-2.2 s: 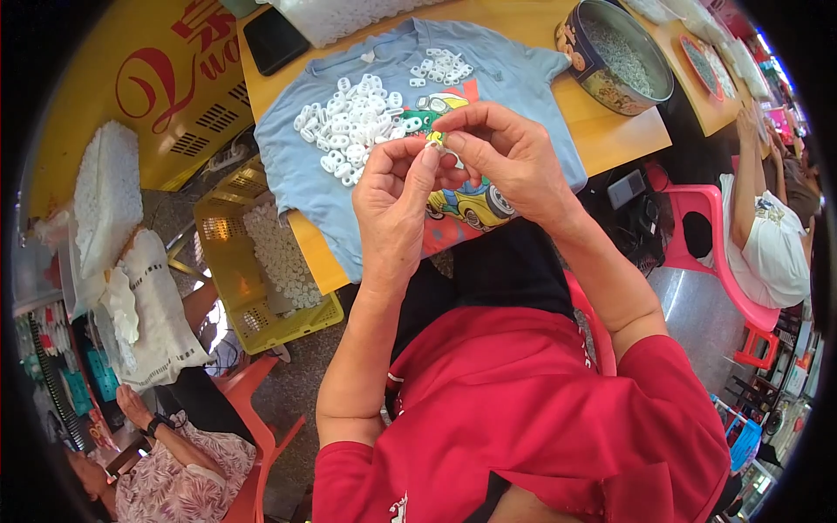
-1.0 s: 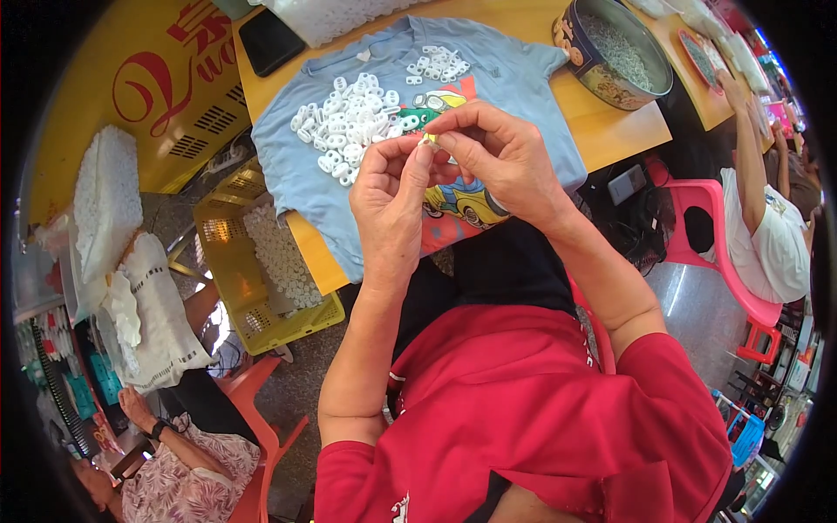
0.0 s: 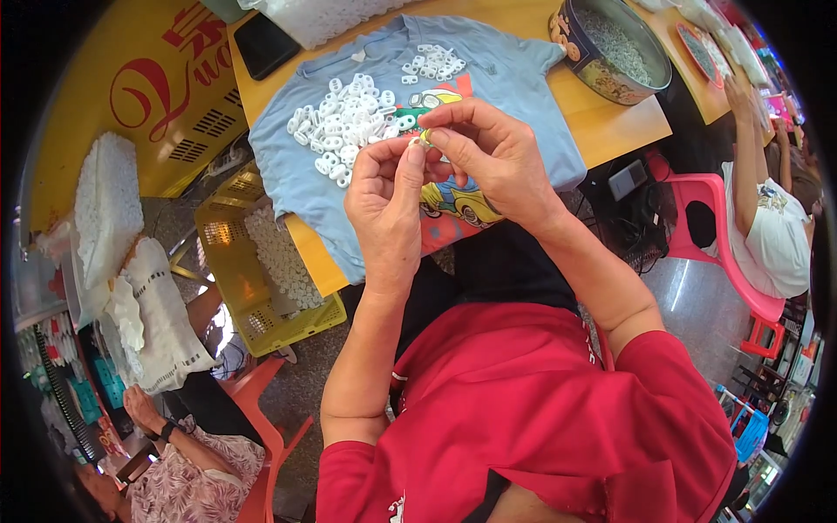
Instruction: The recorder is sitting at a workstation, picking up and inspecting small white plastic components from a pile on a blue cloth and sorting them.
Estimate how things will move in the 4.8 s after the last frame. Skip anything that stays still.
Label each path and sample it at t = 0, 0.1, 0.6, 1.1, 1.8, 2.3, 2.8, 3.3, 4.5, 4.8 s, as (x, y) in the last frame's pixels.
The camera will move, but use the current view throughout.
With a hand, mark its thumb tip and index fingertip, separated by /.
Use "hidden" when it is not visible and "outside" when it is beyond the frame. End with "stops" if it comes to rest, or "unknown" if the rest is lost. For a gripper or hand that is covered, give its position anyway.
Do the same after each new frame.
small white plastic two-hole insert: (417, 141) (417, 141) (415, 141) (414, 132) (436, 147) (457, 174) (441, 157) (451, 172) (455, 172) (462, 175)
right hand: (439, 135)/(427, 126) (438, 134)/(427, 125) (432, 141)/(421, 130) (444, 124)/(433, 119) (457, 143)/(464, 133) (474, 180)/(479, 168) (467, 150)/(468, 150) (467, 175)/(473, 168) (470, 175)/(475, 169) (472, 184)/(480, 179)

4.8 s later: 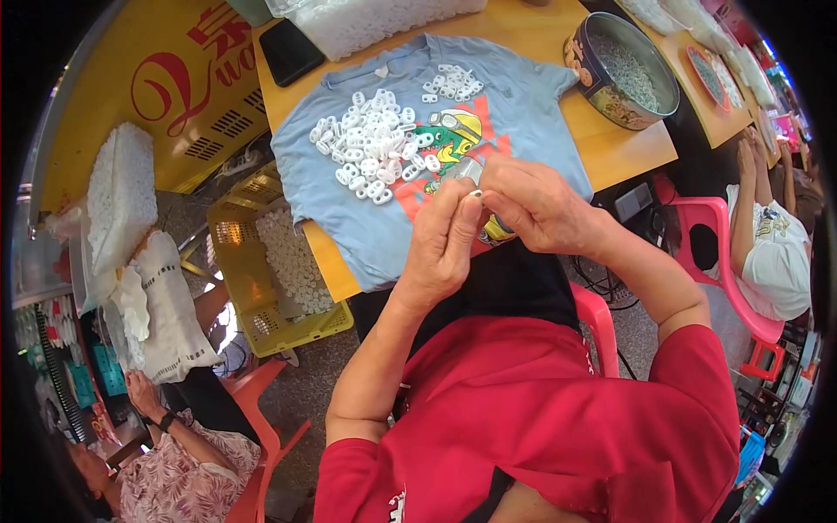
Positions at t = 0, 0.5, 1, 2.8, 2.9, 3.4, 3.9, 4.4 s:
small white plastic two-hole insert: (476, 194) (351, 156) (368, 154) (421, 168) (422, 169) (433, 169) stops
white plastic oval shell: hidden hidden hidden (453, 127) (451, 127) (464, 140) (451, 151) (447, 155)
left hand: (473, 197)/(479, 206) (339, 158)/(359, 181) (358, 157)/(388, 166) (415, 171)/(437, 175) (417, 172)/(437, 176) (431, 175)/(442, 182) (429, 174)/(440, 192) (431, 176)/(438, 194)
right hand: (485, 203)/(492, 199) (433, 137)/(434, 125) (447, 145)/(438, 129) (480, 129)/(451, 117) (480, 128)/(449, 114) (481, 134)/(448, 116) (467, 144)/(444, 134) (463, 150)/(441, 143)

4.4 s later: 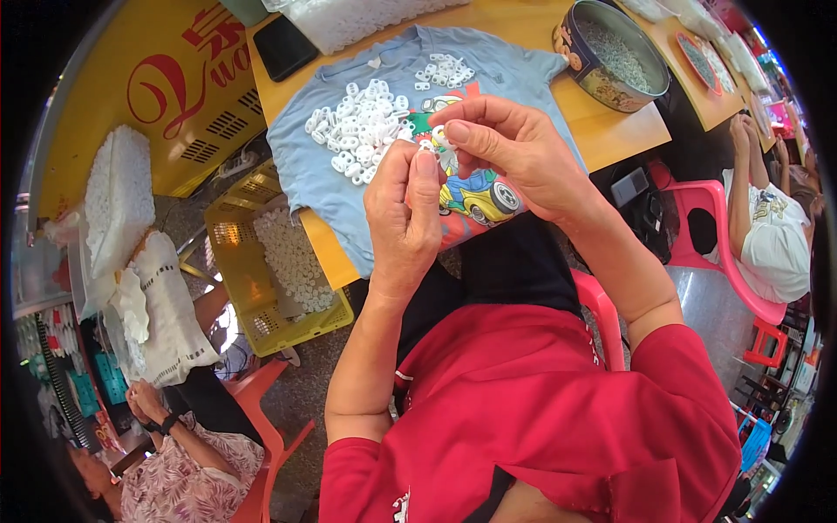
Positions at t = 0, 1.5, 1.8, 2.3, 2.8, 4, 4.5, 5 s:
small white plastic two-hole insert: (428, 146) (428, 160) (431, 172) (430, 173) hidden hidden hidden hidden
white plastic oval shell: (441, 135) (428, 149) (428, 161) (429, 162) (425, 170) (422, 147) hidden hidden
left hand: (425, 156)/(433, 175) (431, 164)/(430, 144) (424, 172)/(416, 100) (421, 171)/(423, 111) (424, 183)/(446, 127) (497, 203)/(521, 197) (484, 191)/(503, 182) (478, 186)/(496, 178)
right hand: (456, 128)/(434, 125) (443, 146)/(426, 138) (442, 152)/(414, 153) (447, 149)/(417, 155) (443, 168)/(422, 166) (434, 151)/(430, 136) (460, 92)/(458, 84) (424, 89)/(424, 81)

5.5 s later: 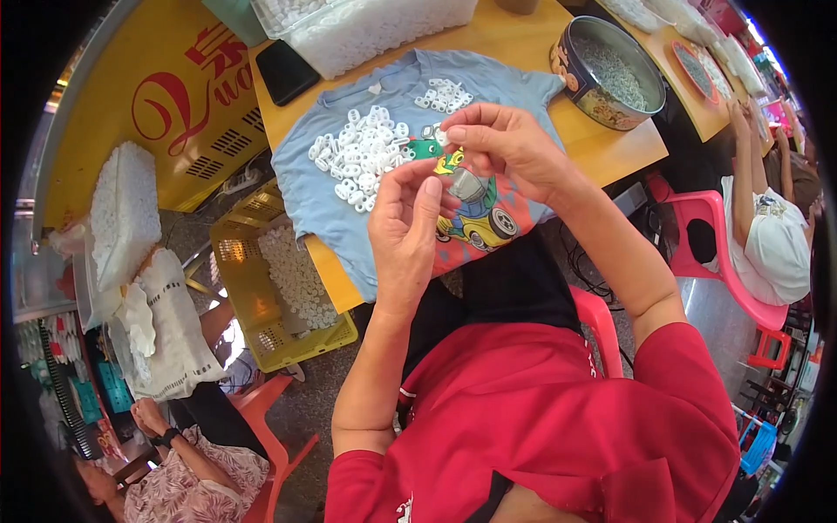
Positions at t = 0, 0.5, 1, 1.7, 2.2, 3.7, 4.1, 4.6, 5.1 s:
small white plastic two-hole insert: (442, 137) (427, 167) (433, 169) (438, 179) (450, 182) (461, 183) stops
left hand: (438, 181)/(440, 163) (427, 179)/(423, 169) (436, 188)/(422, 170) (436, 191)/(437, 182) (443, 190)/(437, 181) (455, 188)/(451, 181) stops
right hand: (455, 130)/(444, 130) (445, 166)/(438, 163) (446, 168)/(441, 168) (454, 181)/(449, 175) (514, 116)/(514, 109) (495, 103)/(493, 96) (494, 106)/(492, 99) (499, 101)/(500, 91) (496, 91)/(488, 78)

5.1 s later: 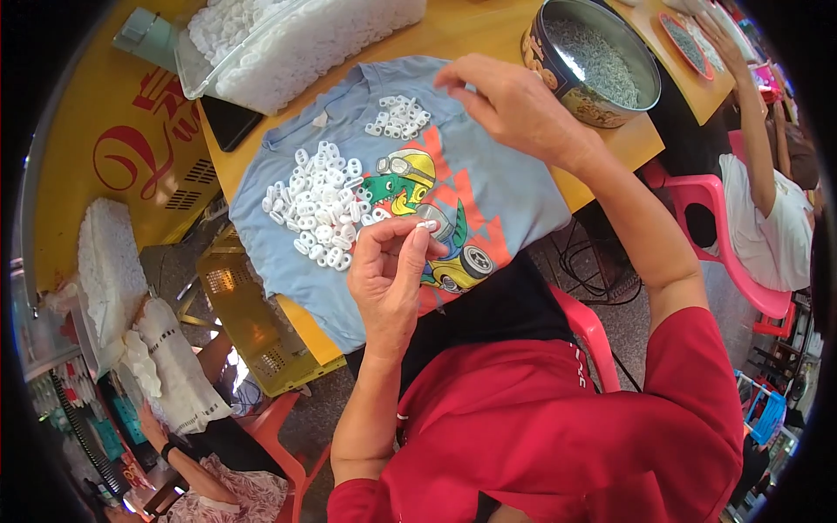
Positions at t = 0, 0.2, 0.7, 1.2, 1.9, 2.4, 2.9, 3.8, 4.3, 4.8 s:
small white plastic two-hole insert: (427, 225) (427, 225) (430, 225) (429, 226) (422, 226) (412, 224) (403, 227) (402, 224) stops
right hand: (456, 104)/(446, 89) (467, 111)/(463, 101) (461, 120)/(464, 109) (475, 118)/(462, 114) (483, 117)/(465, 113) (453, 177)/(433, 168) (420, 215)/(409, 211) (421, 206)/(408, 207) (421, 209)/(408, 211) (415, 219)/(408, 218)

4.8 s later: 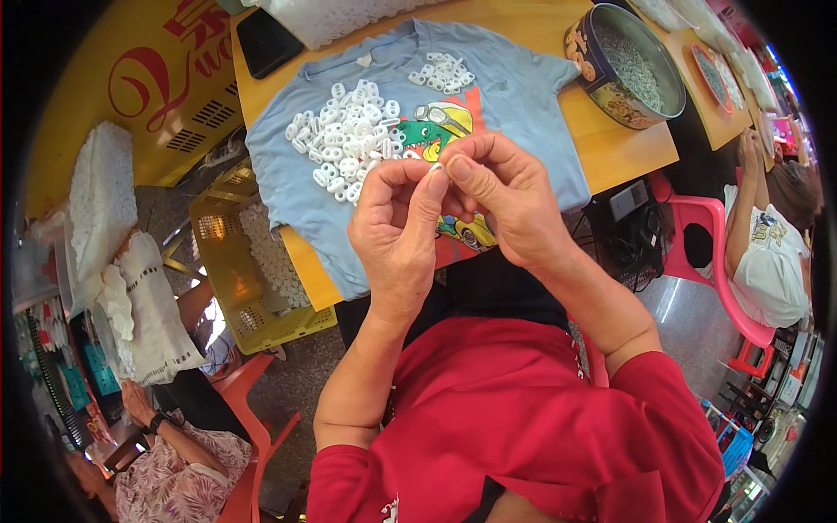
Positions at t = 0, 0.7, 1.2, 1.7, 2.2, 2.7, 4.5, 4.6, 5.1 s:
small white plastic two-hole insert: (437, 166) (428, 153) (445, 171) (469, 193) (459, 190) (453, 192) hidden hidden (429, 175)
left hand: (440, 178)/(435, 172) (425, 164)/(423, 169) (438, 175)/(439, 178) (461, 196)/(465, 213) (445, 193)/(461, 203) (446, 197)/(462, 213) (421, 181)/(436, 201) (422, 179)/(437, 201) (412, 175)/(432, 198)
right hand: (458, 160)/(448, 160) (462, 154)/(449, 150) (475, 175)/(475, 163) (490, 209)/(496, 199) (483, 202)/(492, 195) (469, 195)/(478, 194) (440, 180)/(456, 179) (440, 179)/(457, 179) (455, 173)/(462, 178)

